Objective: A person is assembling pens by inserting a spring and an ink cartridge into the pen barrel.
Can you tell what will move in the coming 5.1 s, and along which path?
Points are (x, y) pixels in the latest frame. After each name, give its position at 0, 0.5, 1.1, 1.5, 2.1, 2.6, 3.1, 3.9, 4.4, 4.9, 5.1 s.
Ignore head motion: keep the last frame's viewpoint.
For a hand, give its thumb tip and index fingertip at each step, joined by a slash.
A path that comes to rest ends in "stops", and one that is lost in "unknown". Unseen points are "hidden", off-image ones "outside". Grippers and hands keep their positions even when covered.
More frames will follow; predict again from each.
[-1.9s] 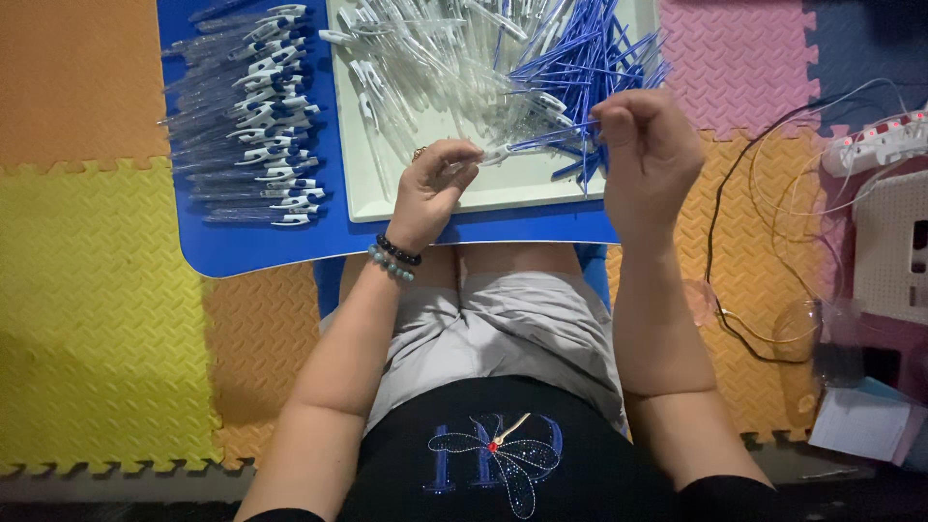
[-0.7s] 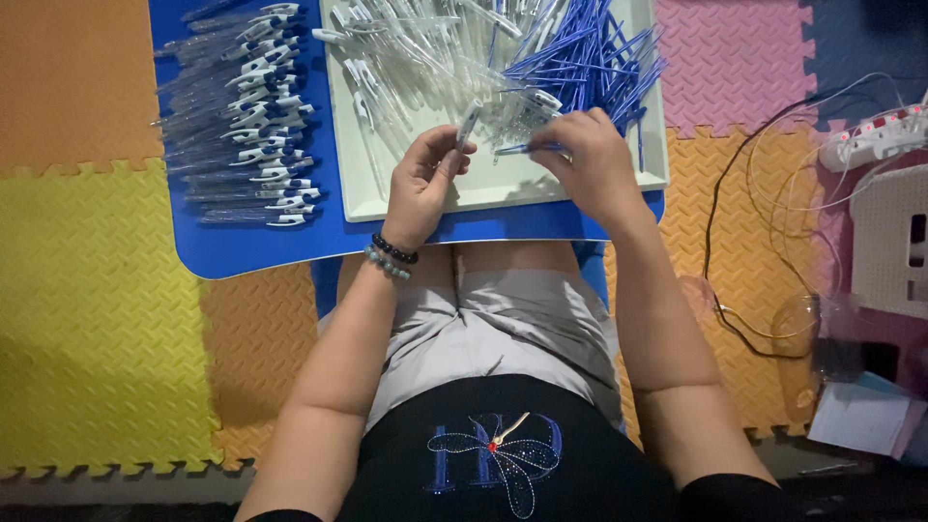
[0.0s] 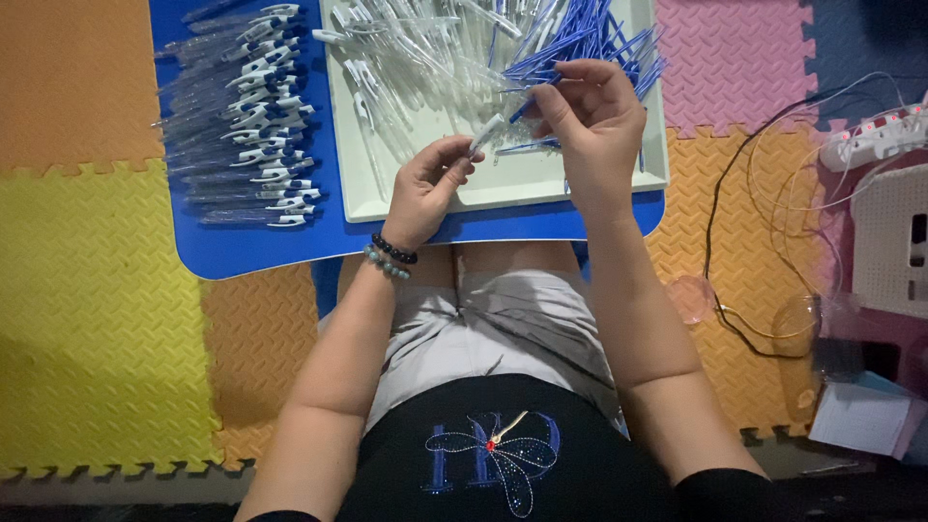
blue pen plunger: (528, 103) (523, 100) (516, 108) (513, 106) (511, 103) (504, 111) hidden hidden hidden hidden hidden
right hand: (540, 89)/(558, 73) (528, 89)/(547, 75) (513, 102)/(531, 83) (513, 98)/(523, 82) (502, 106)/(519, 92) (511, 100)/(517, 98) (509, 109)/(505, 109) (507, 109)/(512, 115) (506, 107)/(517, 118) (510, 110)/(511, 109) (510, 109)/(508, 108)

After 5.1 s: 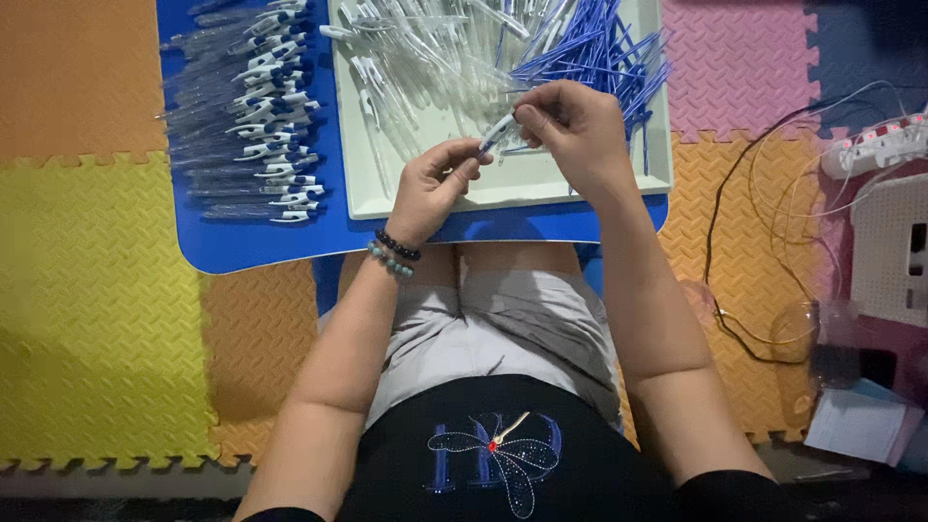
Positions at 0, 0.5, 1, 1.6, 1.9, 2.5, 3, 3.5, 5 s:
clear pen barrel with white clip: (486, 146) (235, 110) hidden hidden hidden hidden hidden hidden hidden
clear pen barrel with white clip: (373, 133) (373, 133) (373, 133) (373, 133) (373, 133) (431, 148) (467, 150) (439, 135) (466, 138)
blue ink cartridge: (534, 146) (534, 146) (534, 146) (534, 146) (528, 151) (521, 133) (541, 123) (502, 150) hidden
left hand: (475, 163)/(482, 145) (226, 121)/(234, 105) (247, 98)/(234, 66) (259, 96)/(241, 59) (389, 156)/(369, 127) (444, 160)/(445, 135) (446, 167)/(461, 143) (448, 148)/(445, 121) (470, 160)/(475, 132)
right hand: (519, 110)/(517, 108) (554, 112)/(551, 111) (576, 116)/(571, 115) (551, 147)/(546, 137) (526, 143)/(531, 150) (514, 130)/(515, 132) (545, 101)/(549, 121) (502, 164)/(514, 165) (532, 137)/(534, 118)

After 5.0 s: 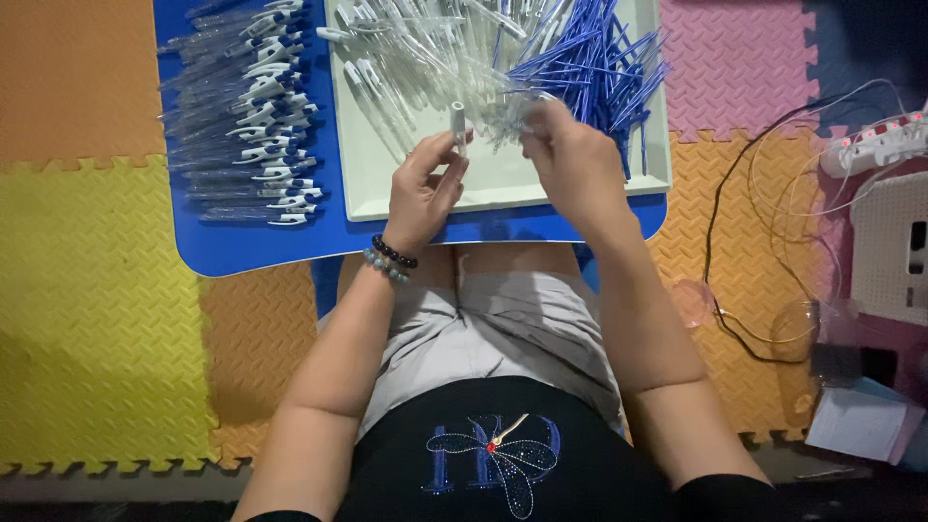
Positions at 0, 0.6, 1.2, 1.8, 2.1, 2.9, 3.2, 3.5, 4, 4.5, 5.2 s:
clear pen barrel with white clip: (460, 138) (474, 150) (476, 154) (478, 154) (475, 151) (445, 135) (446, 134) (461, 143) (477, 158) (479, 158) (480, 151)
blue ink cartridge: hidden (525, 111) (514, 105) (485, 129) hidden hidden hidden hidden hidden hidden hidden
blue pen plunger: hidden hidden hidden hidden hidden (586, 172) (560, 161) (546, 137) (523, 122) (517, 113) (517, 101)
left hand: (464, 160)/(469, 132) (471, 170)/(481, 144) (473, 172)/(483, 148) (473, 175)/(484, 148) (472, 173)/(480, 144) (452, 158)/(451, 124) (455, 160)/(455, 129) (465, 168)/(466, 136) (472, 177)/(480, 156) (473, 178)/(482, 156) (465, 175)/(475, 156)
right hand: (527, 136)/(529, 118) (542, 95)/(563, 72) (515, 101)/(545, 72) (491, 119)/(489, 112) (518, 103)/(516, 95) (598, 170)/(596, 170) (567, 161)/(572, 161) (545, 134)/(544, 120) (536, 102)/(541, 86) (525, 100)/(543, 82) (531, 88)/(533, 72)

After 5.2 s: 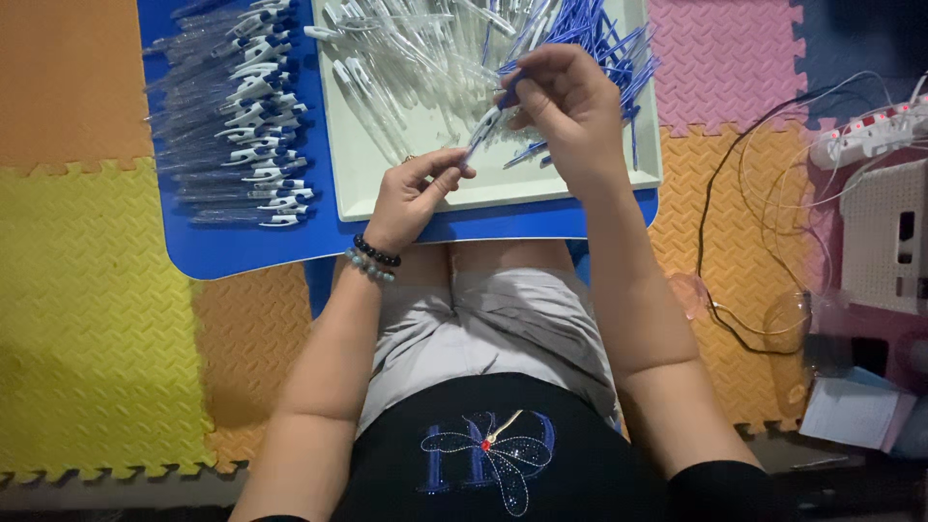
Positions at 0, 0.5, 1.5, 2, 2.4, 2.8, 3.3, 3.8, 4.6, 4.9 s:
clear pen barrel with white clip: (471, 148) (470, 148) (471, 149) (215, 70) hidden hidden hidden hidden hidden hidden
clear pen barrel with white clip: (364, 104) (364, 104) (364, 104) (364, 104) (364, 104) (364, 104) (364, 104) (350, 109) (432, 116) (449, 120)
left hand: (457, 173)/(467, 153) (458, 173)/(467, 154) (458, 172)/(467, 158) (204, 95)/(214, 66) (201, 81)/(201, 61) (220, 71)/(211, 53) (331, 90)/(329, 66) (348, 119)/(322, 74) (444, 129)/(434, 101) (466, 144)/(459, 108)
right hand: (521, 84)/(522, 68) (510, 89)/(516, 87) (506, 102)/(511, 113) (550, 110)/(550, 107) (805, 417)/(785, 414) (718, 441)/(615, 389) (454, 148)/(446, 142) (474, 142)/(474, 148) (620, 362)/(639, 358) (620, 310)/(627, 293)

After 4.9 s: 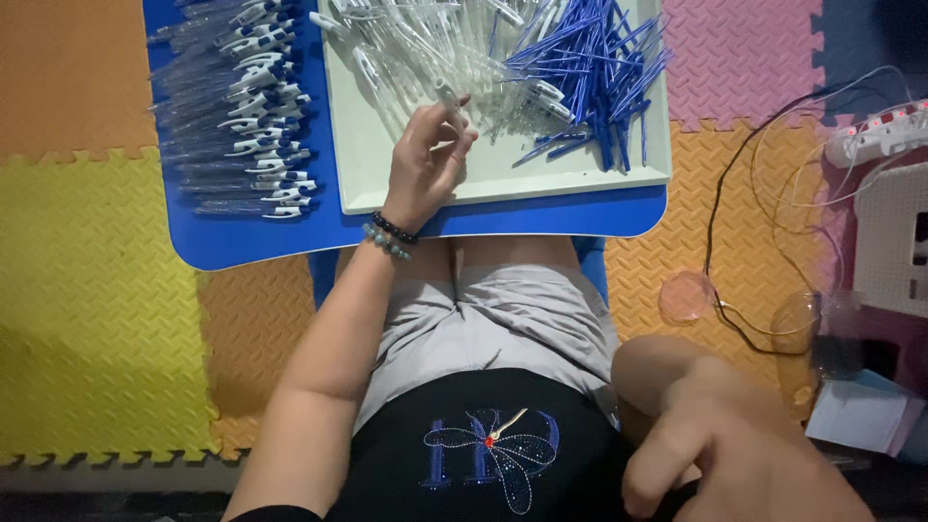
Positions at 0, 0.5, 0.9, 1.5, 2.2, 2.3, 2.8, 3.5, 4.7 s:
clear pen barrel with white clip: (454, 113) (476, 130) (477, 135) (467, 117) (477, 117) (480, 121) (484, 124) (481, 122) (463, 117)
blue ink cartridge: hidden hidden hidden hidden (579, 109) (591, 112) (571, 109) (514, 108) hidden
blue pen plunger: hidden hidden hidden hidden (561, 151) (561, 151) (561, 151) hidden (537, 125)
left hand: (471, 138)/(465, 101) (467, 148)/(478, 129) (468, 149)/(482, 127) (466, 139)/(469, 112) (460, 140)/(473, 110) (460, 140)/(475, 111) (461, 139)/(479, 113) (461, 136)/(474, 117) (465, 144)/(462, 106)
right hand: (625, 309)/(633, 292) (516, 108)/(523, 99) (502, 112)/(506, 106) (571, 105)/(567, 109) (581, 85)/(576, 87) (595, 76)/(592, 79) (604, 83)/(596, 95) (540, 94)/(538, 86) (543, 110)/(543, 87)

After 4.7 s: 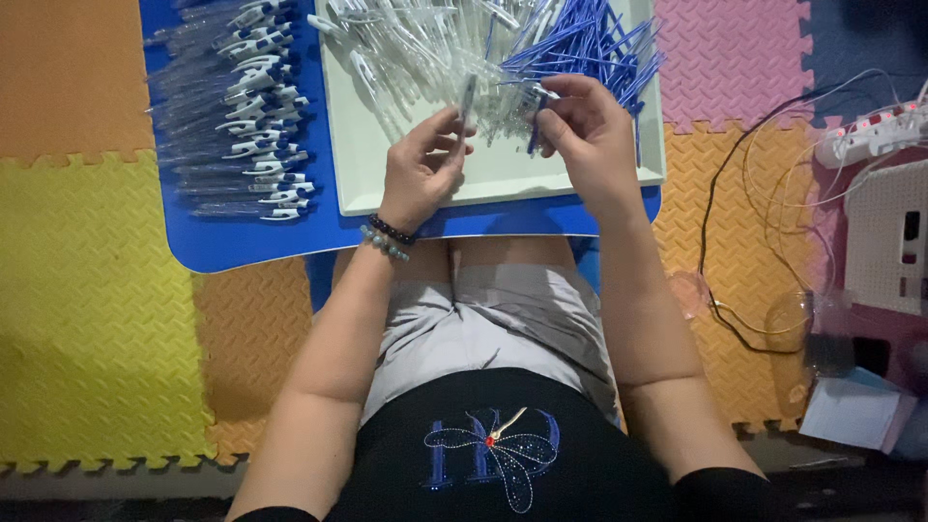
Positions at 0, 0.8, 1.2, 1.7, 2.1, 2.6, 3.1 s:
clear pen barrel with white clip: (463, 119) (481, 131) stops
blue pen plunger: (535, 128) (526, 77) (517, 78) (510, 80) (507, 82) (505, 89) hidden
left hand: (464, 146)/(461, 108) (470, 157)/(480, 123) (467, 160)/(482, 122) (466, 156)/(479, 117) (465, 156)/(477, 116) (466, 158)/(480, 120) (468, 159)/(485, 121)
right hand: (541, 113)/(541, 90) (529, 69)/(547, 51) (520, 74)/(531, 55) (510, 76)/(513, 55) (514, 79)/(500, 64) (509, 86)/(502, 79) (518, 85)/(510, 84)

